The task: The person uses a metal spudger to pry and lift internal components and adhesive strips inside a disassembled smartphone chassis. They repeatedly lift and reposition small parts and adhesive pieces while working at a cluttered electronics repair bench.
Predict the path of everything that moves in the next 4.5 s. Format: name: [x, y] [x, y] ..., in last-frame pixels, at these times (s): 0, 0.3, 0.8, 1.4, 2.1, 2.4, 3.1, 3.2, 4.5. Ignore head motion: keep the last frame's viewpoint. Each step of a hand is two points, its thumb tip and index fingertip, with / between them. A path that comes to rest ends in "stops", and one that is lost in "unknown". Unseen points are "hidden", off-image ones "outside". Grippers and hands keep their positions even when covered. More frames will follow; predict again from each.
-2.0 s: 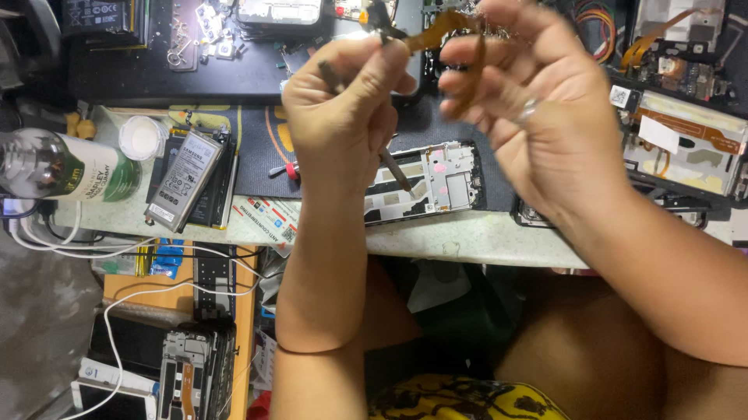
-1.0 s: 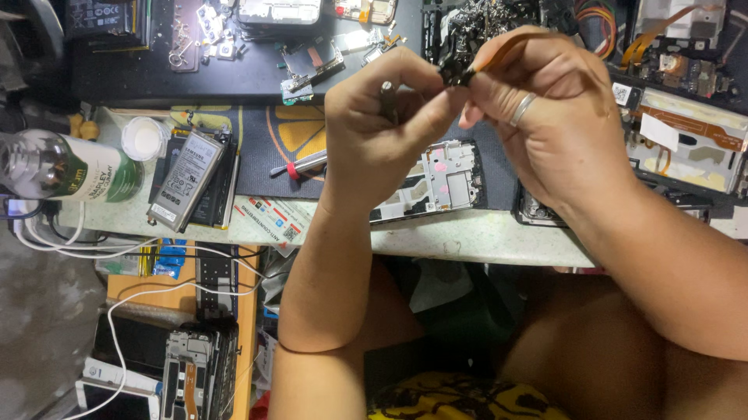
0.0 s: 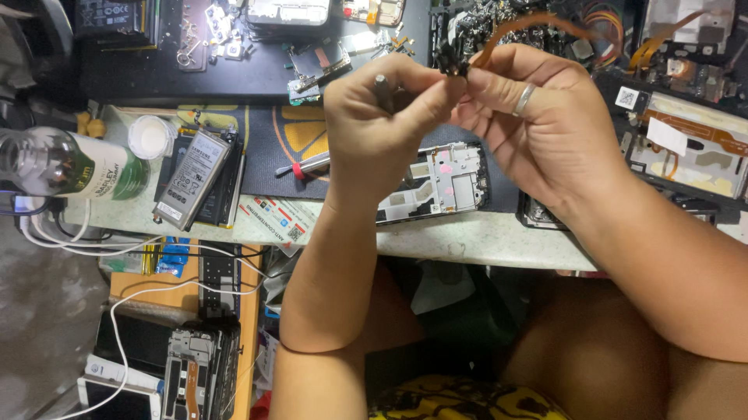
orange flex ribbon cable: [528, 21] [528, 49] hidden hidden hidden hidden hidden hidden hidden
metal spudger with blade tip: [383, 91] [392, 103] [358, 126] [380, 135] [329, 145] [268, 218] [280, 265] [285, 260] [350, 256]
smartphone chassis with pink stickers: [414, 184] [414, 184] [414, 184] [414, 184] [414, 184] [396, 185] [385, 193] [385, 192] [395, 191]
left hand: [449, 86]/[444, 89] [466, 100]/[447, 115] [293, 25]/[325, 59] [336, 45]/[364, 66] [114, 216]/[235, 190] outside/[155, 284] [226, 297]/[263, 285] [247, 273]/[271, 274] [359, 253]/[368, 237]
right hand: [481, 70]/[474, 72] [486, 91]/[478, 85] outside [476, 14]/[471, 4] [466, 191]/[460, 143] [439, 228]/[419, 160] [431, 224]/[401, 173] [430, 224]/[400, 173] [435, 224]/[407, 172]

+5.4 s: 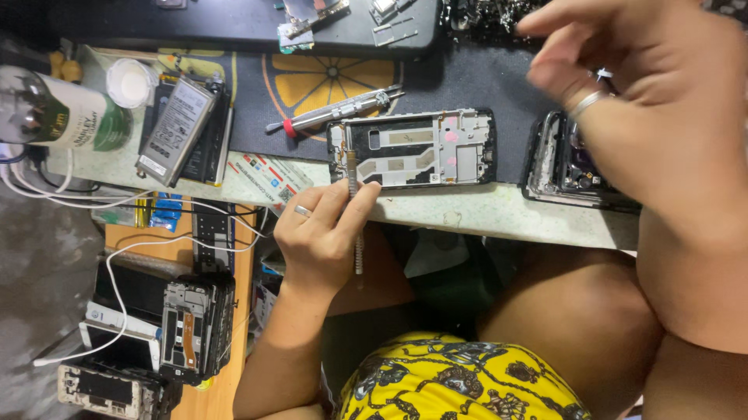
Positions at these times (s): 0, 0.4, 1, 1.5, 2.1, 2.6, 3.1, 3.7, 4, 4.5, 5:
metal spudger with blade tip: [355, 210] [343, 212] [271, 200] [289, 218] [290, 221] [370, 232] [400, 221] [378, 223] [357, 222] [334, 211] [310, 224]
smartphone chassis with pink stickers: [411, 149] [408, 156] [400, 172] [397, 171] [390, 178] [397, 180] [396, 182] [395, 166] stops
left hand: [361, 207]/[372, 180] [356, 203]/[361, 189] [287, 180]/[284, 160] [300, 196]/[299, 187] [301, 195]/[300, 193] [396, 207]/[397, 219] [422, 223]/[422, 223] [413, 209]/[404, 191] [394, 182]/[377, 159] [366, 178]/[356, 161] [330, 227]/[306, 189]
right hand: [536, 80]/[534, 37] [472, 193]/[447, 114] [468, 174]/[446, 119] [466, 184]/[446, 112] [466, 192]/[444, 126] [461, 189]/[444, 131] [464, 188]/[445, 136] [445, 160]/[446, 126] [446, 159]/[448, 124] [461, 218]/[452, 159] [459, 204]/[447, 154]

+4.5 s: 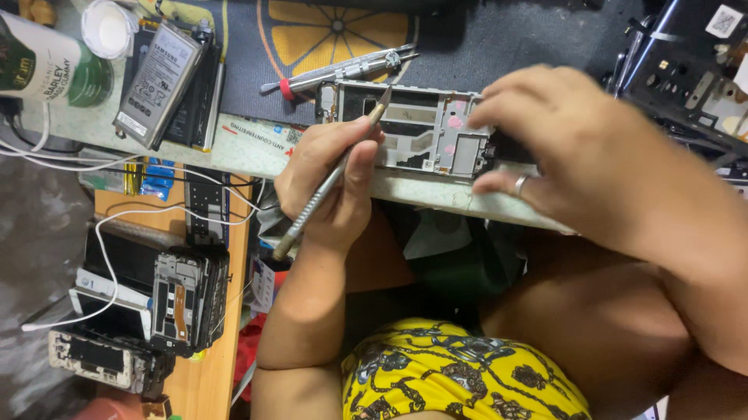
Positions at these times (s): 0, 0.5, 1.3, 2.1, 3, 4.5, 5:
metal spudger with blade tip: [332, 177] [303, 191] [339, 180] [383, 151] [388, 153] [369, 197] [310, 126]
smartphone chassis with pink stickers: [404, 128] [401, 124] [389, 97] [406, 75] [407, 77] [444, 126] [416, 127]
left hand: [369, 139]/[358, 119] [327, 194]/[299, 150] [363, 145]/[352, 116] [406, 131]/[404, 100] [416, 135]/[407, 100] [380, 158]/[383, 144] [316, 108]/[314, 82]
right hand: [477, 189]/[471, 118] [475, 172]/[465, 113] [480, 124]/[464, 86] [488, 81]/[491, 65] [491, 81]/[490, 68] [482, 130]/[498, 76] [475, 179]/[456, 104]

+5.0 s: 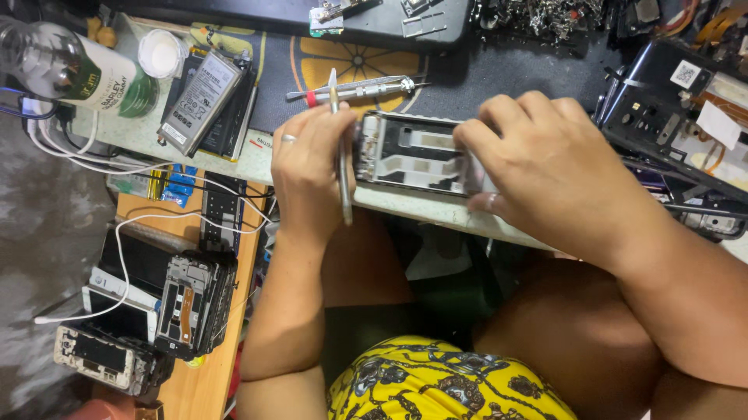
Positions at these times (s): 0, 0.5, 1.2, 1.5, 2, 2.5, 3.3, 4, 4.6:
metal spudger with blade tip: [340, 149] [377, 220] [423, 249] [429, 258] [443, 275] [441, 280] [434, 262] [448, 289] [441, 284]
smartphone chassis with pink stickers: [432, 155] [426, 156] [406, 163] stops
left hand: [346, 134]/[349, 113] [402, 179]/[402, 161] [438, 205]/[445, 188] [443, 213]/[448, 190] [452, 215]/[451, 192] [450, 220]/[449, 194] [446, 216]/[452, 195] [457, 216]/[453, 195] [452, 220]/[455, 195]
right hand: [482, 204]/[469, 138] [494, 204]/[495, 128] [473, 214]/[474, 135] [470, 215]/[476, 134] [465, 217]/[474, 136] [463, 218]/[474, 140] [468, 224]/[475, 144] [473, 222]/[479, 148] [467, 226]/[477, 146]

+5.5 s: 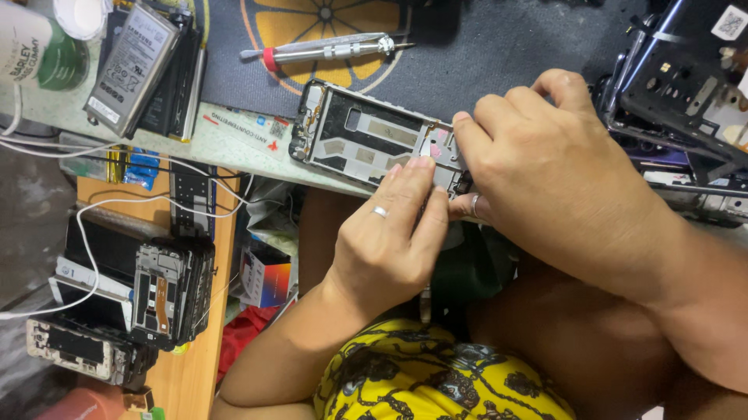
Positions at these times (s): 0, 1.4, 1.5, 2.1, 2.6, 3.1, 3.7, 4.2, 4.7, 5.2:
metal spudger with blade tip: [427, 289] [409, 253] [409, 260] [406, 253] [407, 258] [409, 262] [412, 281] [410, 285] [407, 278] [404, 268]
left hand: [438, 204]/[435, 180] [424, 204]/[432, 185] [425, 203]/[433, 184] [419, 207]/[430, 188] [427, 205]/[430, 188] [422, 207]/[430, 186] [425, 210]/[430, 189] [426, 212]/[429, 195] [418, 209]/[427, 193] [418, 207]/[424, 190]
right hand: [459, 210]/[472, 128] [457, 217]/[472, 132] [458, 219]/[469, 130] [456, 220]/[468, 124] [454, 217]/[466, 131] [456, 213]/[464, 125] [445, 136]/[445, 139] [448, 135]/[450, 143] [454, 138]/[461, 145] [459, 131]/[469, 145]

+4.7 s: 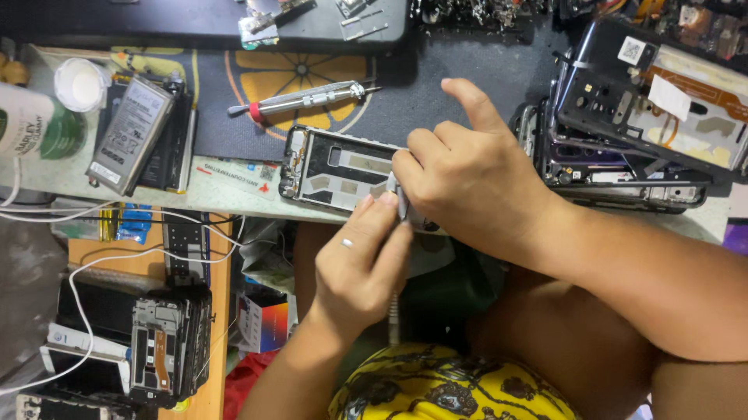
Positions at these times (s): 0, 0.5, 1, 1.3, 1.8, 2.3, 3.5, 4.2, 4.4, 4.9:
metal spudger with blade tip: [394, 297] [390, 289] [389, 284] [387, 294] [399, 299] [403, 300] [405, 308] [399, 307] stops
left hand: [398, 233]/[404, 218] [398, 231]/[401, 216] [399, 233]/[401, 216] [401, 239]/[406, 223] [408, 237]/[410, 218] [411, 236]/[411, 217] [412, 235]/[411, 219] [411, 244]/[413, 225] stops
right hand: [423, 169]/[430, 174] [426, 163]/[437, 174] [426, 163]/[442, 172] [438, 161]/[423, 162] [441, 156]/[419, 162] [441, 157]/[419, 163] [421, 171]/[418, 168] [432, 157]/[430, 166] [433, 160]/[441, 175] [431, 162]/[440, 176]

